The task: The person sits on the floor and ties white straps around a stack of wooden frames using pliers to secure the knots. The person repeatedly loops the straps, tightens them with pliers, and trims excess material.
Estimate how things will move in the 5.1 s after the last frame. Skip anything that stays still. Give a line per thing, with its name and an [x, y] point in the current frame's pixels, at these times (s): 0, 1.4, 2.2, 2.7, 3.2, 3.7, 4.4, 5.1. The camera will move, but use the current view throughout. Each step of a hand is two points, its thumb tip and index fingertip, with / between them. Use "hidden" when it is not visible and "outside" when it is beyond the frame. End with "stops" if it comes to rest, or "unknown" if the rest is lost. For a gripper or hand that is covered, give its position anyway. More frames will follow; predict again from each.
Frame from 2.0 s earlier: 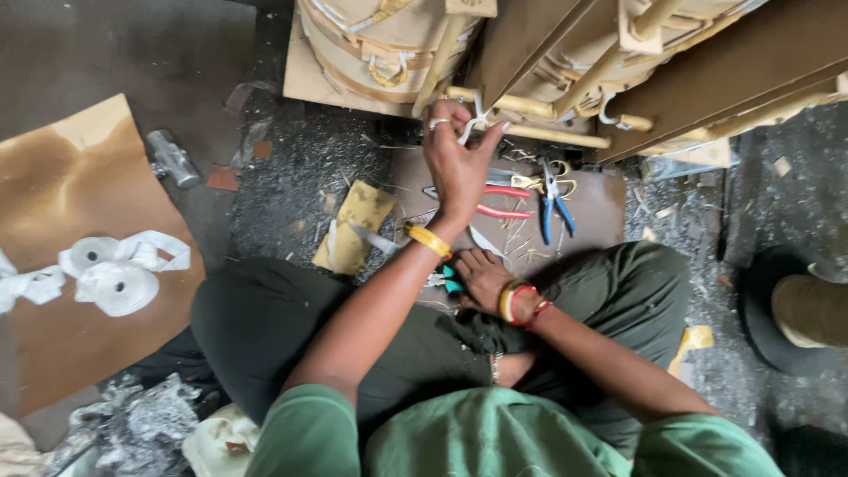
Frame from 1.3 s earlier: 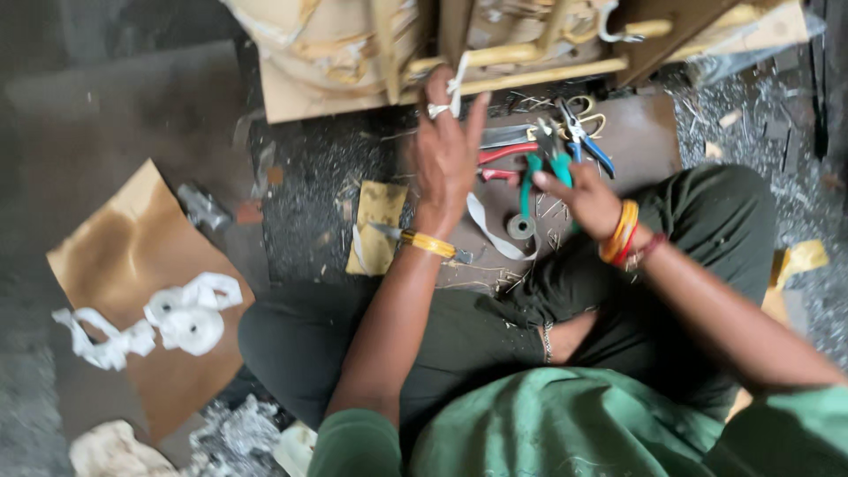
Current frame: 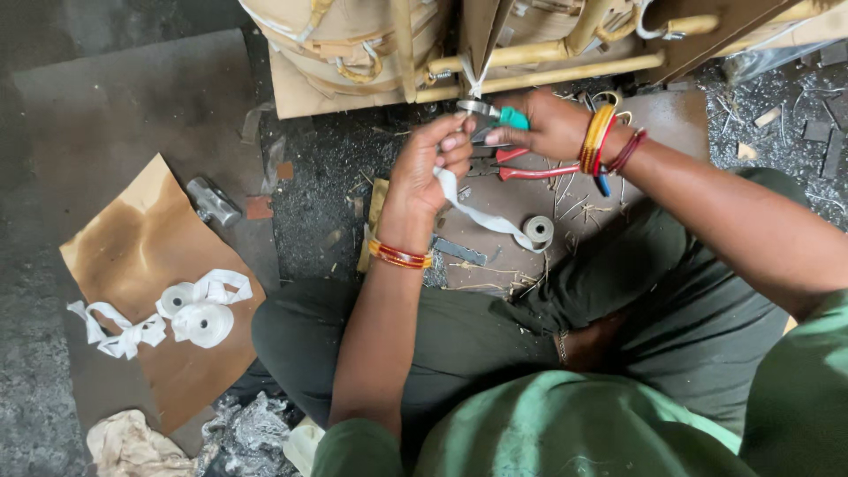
green-handled cutting pliers: [501, 117] [558, 188] stops
white strap: [450, 186] hidden [451, 96] [461, 119] [450, 111] [463, 125] [467, 115] [459, 101]
left hand: [460, 112]/[467, 123] [475, 103]/[469, 107] [433, 113]/[430, 123] [454, 111]/[457, 130] [448, 128]/[447, 114] [458, 120]/[468, 118] [455, 115]/[455, 123] [453, 123]/[446, 123]
right hand: [491, 145]/[501, 143] [478, 101]/[469, 100] [433, 107]/[420, 102] [475, 100]/[473, 91] [467, 128]/[454, 105] [458, 146]/[464, 134] [489, 130]/[486, 132] [467, 107]/[465, 117]

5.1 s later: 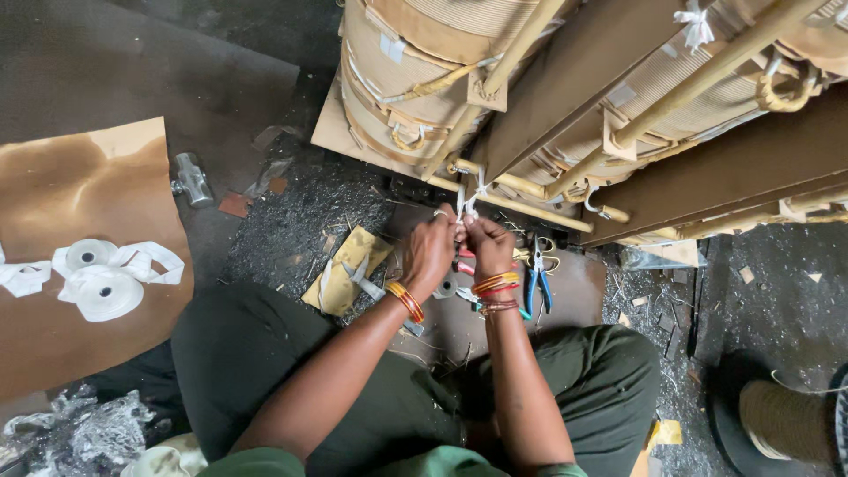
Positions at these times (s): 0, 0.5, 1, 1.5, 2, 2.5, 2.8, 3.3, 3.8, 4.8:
green-handled cutting pliers: [510, 309] [510, 309] [510, 309] [510, 309] [510, 309] [510, 309] [510, 309] [510, 309] [510, 309] [509, 237]
left hand: [456, 225]/[450, 222] [443, 207]/[445, 222] [442, 201]/[444, 214] [471, 229]/[461, 231] [457, 221]/[449, 208] [445, 214]/[458, 200] [428, 205]/[436, 192] [452, 198]/[455, 210] [460, 195]/[460, 206] [460, 207]/[459, 202]
right hand: [466, 219]/[460, 225] [508, 217]/[505, 222] [497, 228]/[486, 219] [478, 223]/[468, 207] [472, 217]/[466, 210] [475, 230]/[462, 216] [502, 234]/[494, 224] [471, 244]/[462, 235] [473, 269]/[465, 253] [496, 248]/[502, 236]

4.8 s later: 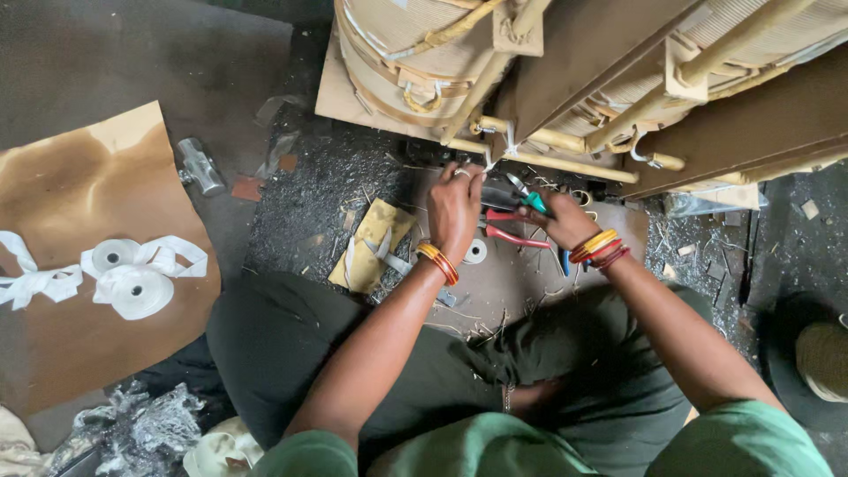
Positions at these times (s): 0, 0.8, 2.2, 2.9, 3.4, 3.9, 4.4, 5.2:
green-handled cutting pliers: [533, 200] [507, 198] [522, 301] stops
white strap: [485, 168] [482, 191] [736, 186] [784, 132] [695, 126] [685, 137] [699, 101] [651, 126]
left hand: [480, 175]/[479, 170] [478, 192]/[484, 195] [638, 224]/[664, 162] outside [666, 105]/[684, 74] [630, 193]/[637, 177] [664, 73]/[668, 58] [599, 147]/[609, 102]
right hand: [520, 214]/[525, 200] [491, 208]/[485, 194] [736, 211]/[720, 194] [790, 159]/[789, 124] [691, 113]/[670, 105] [680, 159]/[660, 168] [699, 110]/[698, 119] [634, 133]/[621, 137]

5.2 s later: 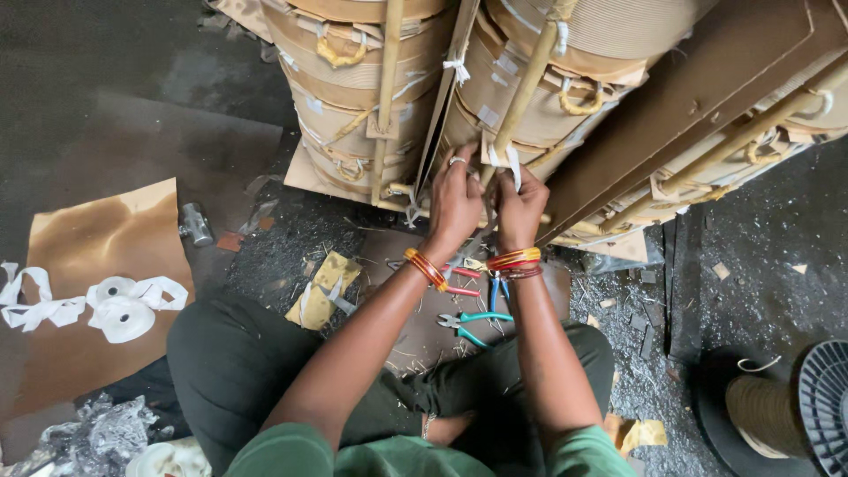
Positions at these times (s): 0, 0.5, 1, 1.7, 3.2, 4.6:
white strap: [506, 162] [494, 158] [502, 176] [486, 198] [487, 173] [476, 176]
left hand: [472, 177]/[471, 146] [458, 160]/[462, 160] [471, 149]/[475, 157] [480, 183]/[496, 183] [477, 182]/[480, 175] [467, 174]/[469, 164]
right hand: [499, 168]/[492, 171] [499, 169]/[498, 157] [511, 218]/[498, 234] [482, 220]/[475, 235] [495, 181]/[487, 182] [500, 187]/[486, 177]

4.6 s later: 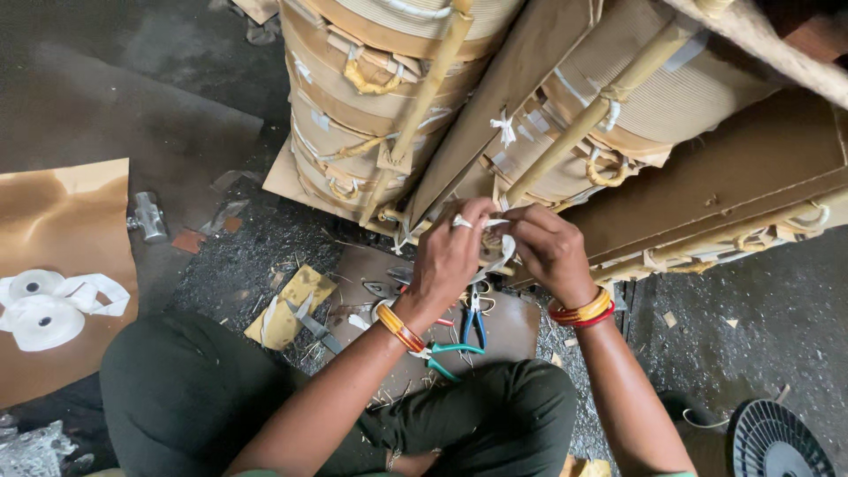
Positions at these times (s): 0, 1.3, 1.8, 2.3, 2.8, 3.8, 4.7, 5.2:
green-handled cutting pliers: [444, 356] [444, 356] [444, 356] [444, 356] [447, 342] [515, 240] [503, 245] [500, 249]
white strap: [496, 225] [507, 239] [512, 232] [513, 241] [506, 214] [485, 249] stops
left hand: [488, 223]/[492, 213] [472, 230]/[476, 220] [492, 250]/[492, 248] [492, 209]/[499, 218] [510, 221]/[506, 216] [499, 219]/[500, 233] [495, 222]/[495, 232] [488, 224]/[495, 232]
right hand: [516, 238]/[505, 227] [544, 232]/[541, 224] [543, 266]/[540, 256] [499, 298]/[506, 296] [442, 352]/[454, 330] [507, 253]/[509, 235] [500, 255]/[494, 242] [498, 258]/[489, 244]

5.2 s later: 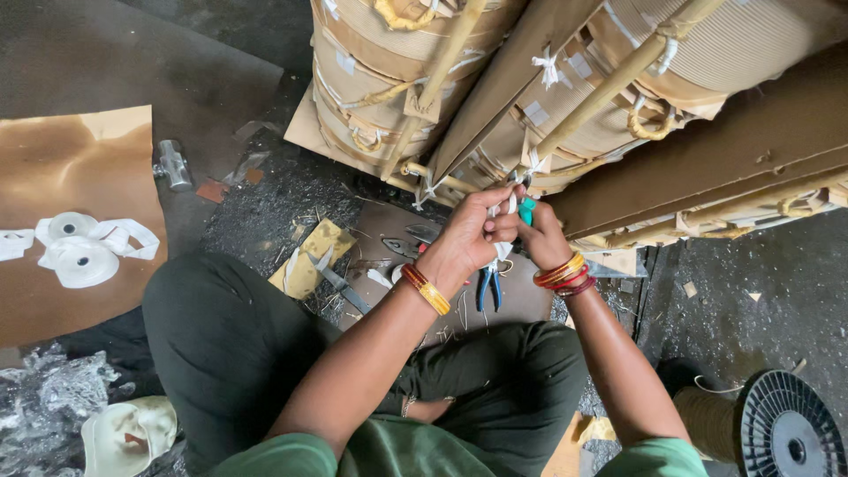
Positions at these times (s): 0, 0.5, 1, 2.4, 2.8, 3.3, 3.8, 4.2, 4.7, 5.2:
green-handled cutting pliers: [526, 205] [530, 208] [488, 356] stops
white strap: [504, 212] [504, 217] [427, 230] [413, 217] [483, 66] [462, 82] [437, 105] [443, 134] [448, 116] [452, 119]
left hand: [509, 187]/[516, 195] [513, 191]/[514, 202] [434, 232]/[442, 229] [414, 211]/[418, 224] [394, 105]/[400, 89] [440, 71]/[457, 39] [415, 112]/[418, 108] [404, 203]/[411, 197] [401, 136]/[408, 114] [413, 124]/[416, 119]
right hand: [516, 223]/[508, 209] [511, 216]/[506, 218] [454, 261]/[452, 229] [415, 208]/[408, 197] [481, 88]/[488, 67] [474, 88]/[480, 67] [452, 114]/[465, 69] [441, 144]/[457, 125] [443, 135]/[443, 129] [443, 129]/[449, 115]

